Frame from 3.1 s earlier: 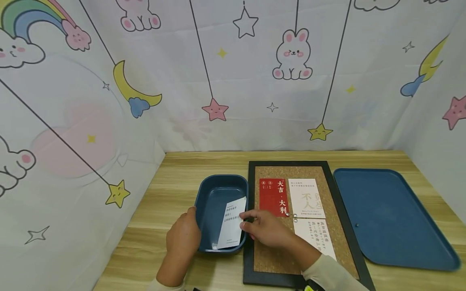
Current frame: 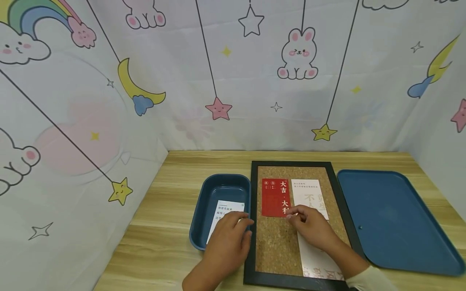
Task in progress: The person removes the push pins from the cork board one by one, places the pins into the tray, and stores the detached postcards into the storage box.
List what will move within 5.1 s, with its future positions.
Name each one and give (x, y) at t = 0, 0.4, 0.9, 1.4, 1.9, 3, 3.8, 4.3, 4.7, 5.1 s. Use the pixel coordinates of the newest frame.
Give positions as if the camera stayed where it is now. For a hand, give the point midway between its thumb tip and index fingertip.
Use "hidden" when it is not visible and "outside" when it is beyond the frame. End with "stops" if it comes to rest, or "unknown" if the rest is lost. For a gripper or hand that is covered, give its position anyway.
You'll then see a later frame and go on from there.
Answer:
left hand: (247, 225) (255, 231) (262, 238) (270, 245) (278, 254) (292, 268) (296, 275) stops
right hand: (282, 213) (287, 213) (291, 214) (295, 214) (297, 214) (296, 218) stops

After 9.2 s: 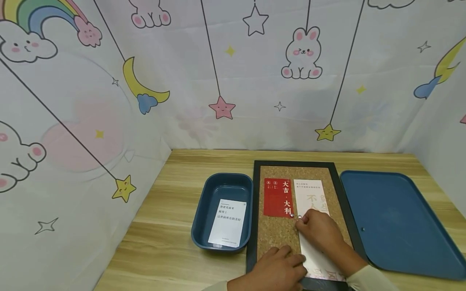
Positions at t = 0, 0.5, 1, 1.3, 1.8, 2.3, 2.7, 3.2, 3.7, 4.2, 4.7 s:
silver push pin: hidden hidden (305, 219) (309, 218) (314, 217) (320, 217) (324, 215) (328, 215) hidden hidden hidden
right hand: (297, 222) (300, 221) (302, 218) (305, 218) (310, 217) (315, 216) (319, 215) (324, 214) (327, 215) (330, 214) (333, 214)

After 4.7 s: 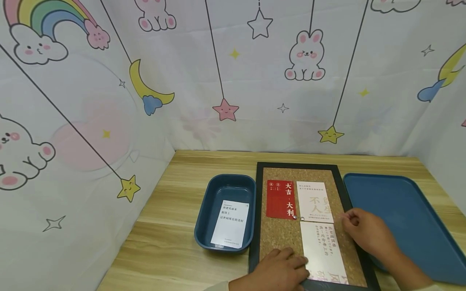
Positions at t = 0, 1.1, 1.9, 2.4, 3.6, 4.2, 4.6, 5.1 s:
silver push pin: hidden (347, 218) (354, 219) (356, 219) (364, 221) (368, 222) (372, 222) (375, 223)
right hand: (336, 217) (343, 217) (349, 217) (352, 218) (360, 219) (364, 220) (367, 220) (370, 221)

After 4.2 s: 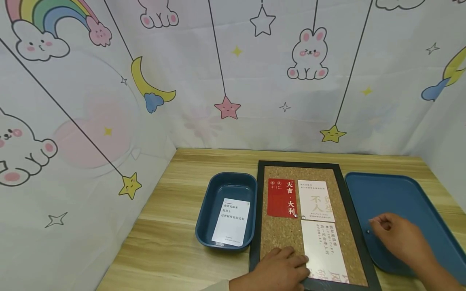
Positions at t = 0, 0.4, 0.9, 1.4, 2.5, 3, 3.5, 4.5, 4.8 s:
right hand: (365, 219) (369, 220) (372, 221) (372, 220) (347, 224) (332, 226) (326, 226) (328, 223) (332, 236)

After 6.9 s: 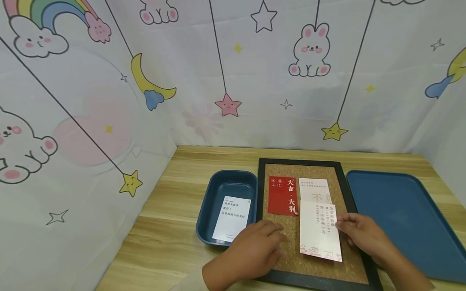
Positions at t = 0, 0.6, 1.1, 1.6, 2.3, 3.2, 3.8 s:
cream postcard with red patterned edge: (320, 231) (316, 228) (313, 228) (309, 226) (305, 226) (298, 225) (295, 225)
left hand: (280, 244) (269, 233) (261, 228) (254, 224) (245, 221) (240, 219) (237, 218)
right hand: (331, 220) (326, 218) (323, 217) (320, 217) (316, 216) (309, 217) (306, 217)

